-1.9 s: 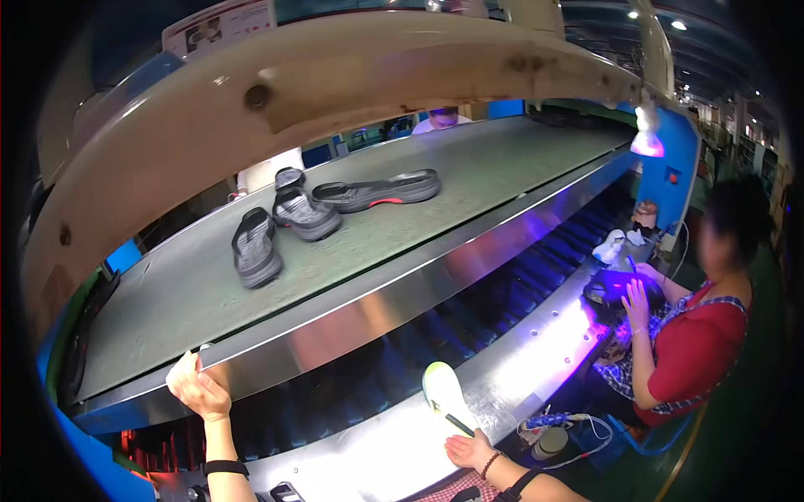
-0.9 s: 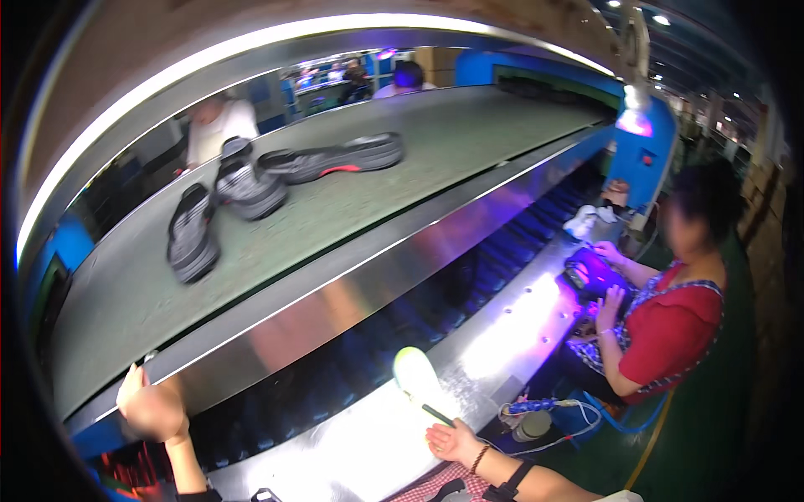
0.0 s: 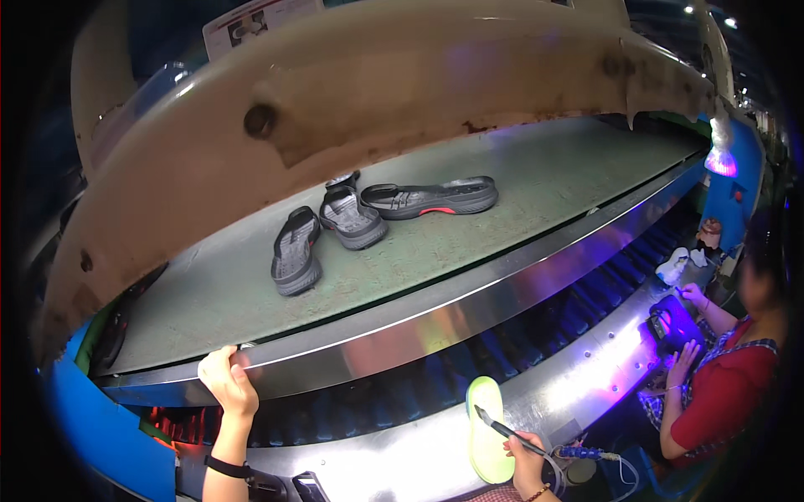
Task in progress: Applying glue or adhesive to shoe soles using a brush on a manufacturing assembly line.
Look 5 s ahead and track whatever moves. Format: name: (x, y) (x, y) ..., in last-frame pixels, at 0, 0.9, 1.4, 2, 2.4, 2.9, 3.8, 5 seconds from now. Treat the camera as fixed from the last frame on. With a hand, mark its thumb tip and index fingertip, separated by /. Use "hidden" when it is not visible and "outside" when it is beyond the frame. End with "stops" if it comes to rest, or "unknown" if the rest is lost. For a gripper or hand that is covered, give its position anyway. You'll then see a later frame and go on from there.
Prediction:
glue brush with black handle: (506, 432) (509, 438) (479, 431) (478, 443) (477, 451) (476, 460) (480, 449) (515, 434)
black shoe sole with red accent: (297, 252) (309, 229) (333, 230) (391, 239) (369, 270) (356, 248) (342, 256) (347, 467)
left hand: (239, 364)/(233, 348) (340, 265)/(331, 236) (383, 264)/(369, 234) (367, 300)/(352, 273) (336, 317)/(326, 295) (351, 310)/(345, 283) (356, 301)/(341, 280) (369, 493)/(374, 467)
right hand: (511, 439)/(517, 435) (515, 437)/(510, 432) (515, 443)/(505, 440) (544, 426)/(532, 426) (512, 440)/(500, 441) (482, 462)/(475, 460) (489, 449)/(479, 445) (511, 437)/(508, 427)

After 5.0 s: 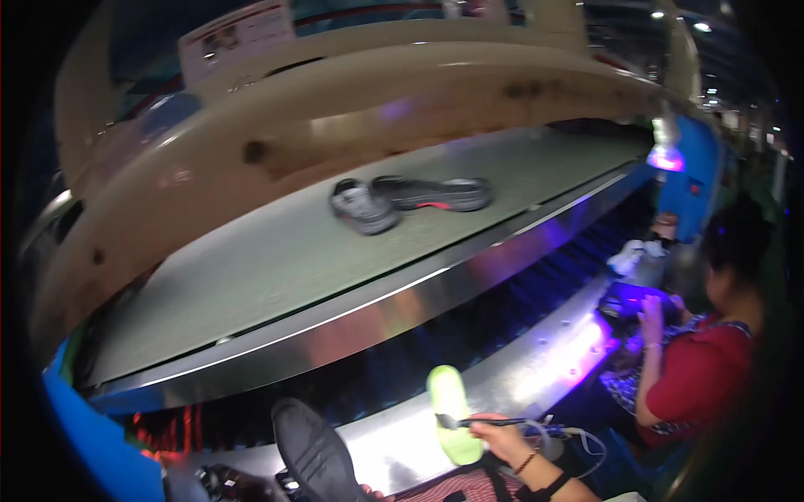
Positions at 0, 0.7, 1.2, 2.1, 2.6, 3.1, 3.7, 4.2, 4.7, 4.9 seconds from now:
glue brush with black handle: (477, 423) (462, 429) (458, 436) (423, 439) (408, 425) (390, 456) (414, 443) (408, 457) (425, 489) (429, 492)
black shoe sole with red accent: (319, 459) (319, 453) (322, 470) (405, 470) (407, 468) (406, 463) (391, 469) (401, 471) (382, 468) (376, 468)
left hand: (343, 485)/(345, 460) (348, 490)/(361, 474) outside/(354, 493) (351, 478)/(403, 448) (356, 474)/(404, 447) (360, 467)/(391, 444) (337, 468)/(381, 441) (348, 473)/(391, 448) (326, 475)/(373, 443) (319, 479)/(369, 443)
right hand: (474, 426)/(471, 418) (456, 432)/(449, 424) (456, 438)/(450, 429) (420, 444)/(411, 439) (403, 431)/(396, 425) (384, 462)/(377, 452) (406, 454)/(396, 444) (405, 469)/(395, 460) (422, 501)/(406, 497) (426, 501)/(410, 497)

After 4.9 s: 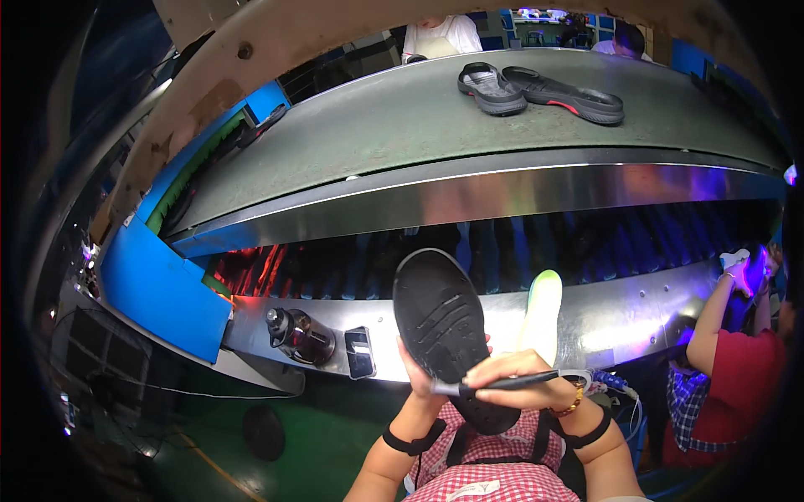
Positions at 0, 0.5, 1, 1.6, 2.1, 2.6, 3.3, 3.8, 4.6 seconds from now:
glue brush with black handle: (495, 384) (493, 381) (504, 380) (505, 378) (517, 374) (514, 395) (524, 397) (534, 373) (509, 366)
black shoe sole with red accent: (452, 341) (405, 323) (384, 325) (389, 325) (389, 320) (435, 285) (496, 357) (485, 361) (458, 369)
left hand: (391, 336)/(458, 312) (354, 344)/(419, 303) (326, 346)/(382, 298) (330, 342)/(389, 299) (329, 332)/(395, 292) (398, 362)/(448, 329) (439, 366)/(472, 361) (399, 370)/(424, 368) (414, 337)/(470, 326)
right hand: (486, 394)/(476, 382) (487, 393)/(479, 381) (497, 392)/(491, 380) (499, 392)/(492, 379) (513, 386)/(506, 375) (505, 411)/(491, 398) (523, 409)/(501, 404) (536, 388)/(522, 376) (498, 375)/(493, 363)

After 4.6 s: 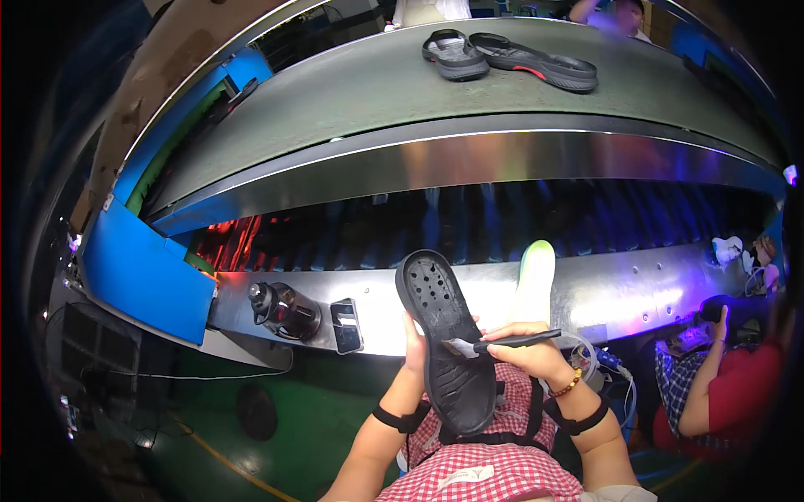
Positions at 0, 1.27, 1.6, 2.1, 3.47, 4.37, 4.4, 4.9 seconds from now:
glue brush with black handle: (501, 343) (506, 361) (503, 377) (522, 357) (494, 389) (513, 399) (513, 399) (523, 388)
black shoe sole with red accent: (447, 344) (398, 318) (389, 312) (381, 317) (480, 267) (484, 346) (484, 344) (475, 352)
left hand: (400, 310)/(459, 298) (333, 327)/(391, 260) (317, 335)/(379, 259) (306, 336)/(370, 254) (399, 328)/(456, 305) (449, 345)/(474, 344) (448, 345)/(473, 344) (440, 352)/(468, 356)
right hand: (490, 352)/(485, 339) (495, 378)/(486, 364) (497, 391)/(488, 376) (514, 372)/(507, 355) (489, 404)/(475, 392) (532, 402)/(503, 404) (537, 400)/(508, 405) (546, 386)/(518, 391)

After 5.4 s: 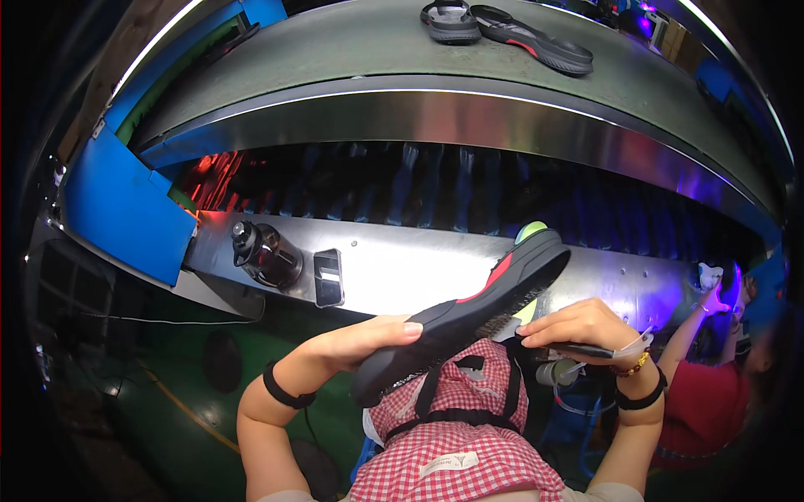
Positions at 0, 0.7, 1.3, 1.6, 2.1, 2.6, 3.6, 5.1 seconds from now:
glue brush with black handle: (553, 344) (512, 318) (478, 305) (467, 334) (482, 330) (533, 311) (550, 306) (520, 298)
black shoe sole with red accent: (462, 320) (459, 289) (451, 308) (450, 307) (435, 284) (431, 287) (212, 72) (212, 72)
black shoe sole with red accent: (450, 23) (450, 23) (450, 23) (450, 23) (450, 23) (450, 23) (450, 23) (476, 306)
left hand: (417, 328)/(440, 330) (412, 304)/(450, 305) (418, 313)/(448, 313) (414, 309)/(444, 313) (392, 296)/(429, 296) (379, 313)/(408, 313) (451, 65)/(426, 16) (409, 290)/(484, 287)
right hand: (554, 354)/(535, 343) (507, 323)/(502, 312) (465, 321)/(473, 296) (459, 347)/(464, 323) (490, 332)/(473, 324) (579, 306)/(554, 307) (545, 303)/(542, 293) (512, 302)/(512, 292)

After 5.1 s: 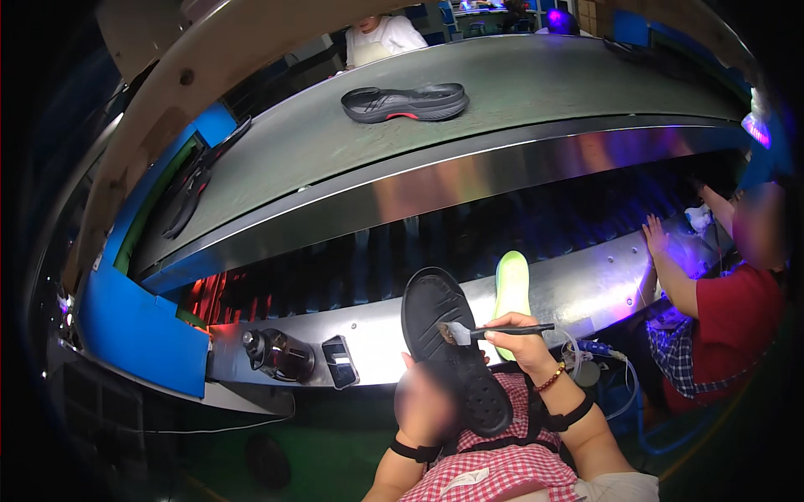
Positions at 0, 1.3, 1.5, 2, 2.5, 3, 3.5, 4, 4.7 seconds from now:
glue brush with black handle: (494, 331) (456, 353) (471, 345) (480, 384) (485, 396) (488, 382) (496, 381) (486, 365) (488, 365)
black shoe sole with red accent: (454, 351) (448, 348) (442, 349) (407, 337) (364, 343) (355, 334) (360, 335) (374, 330) (374, 318)
left hand: (394, 354)/(460, 332) (392, 352)/(436, 324) (386, 353)/(439, 326) (358, 352)/(421, 318) (318, 369)/(371, 317) (302, 368)/(353, 312) (307, 361)/(359, 309) (319, 355)/(363, 308) (319, 357)/(370, 316)
right hand: (488, 337)/(485, 328) (447, 365)/(439, 351) (460, 363)/(451, 352) (468, 392)/(456, 381) (475, 411)/(467, 402) (484, 397)/(473, 387) (493, 397)/(479, 386) (480, 373)/(471, 363) (485, 373)/(476, 360)

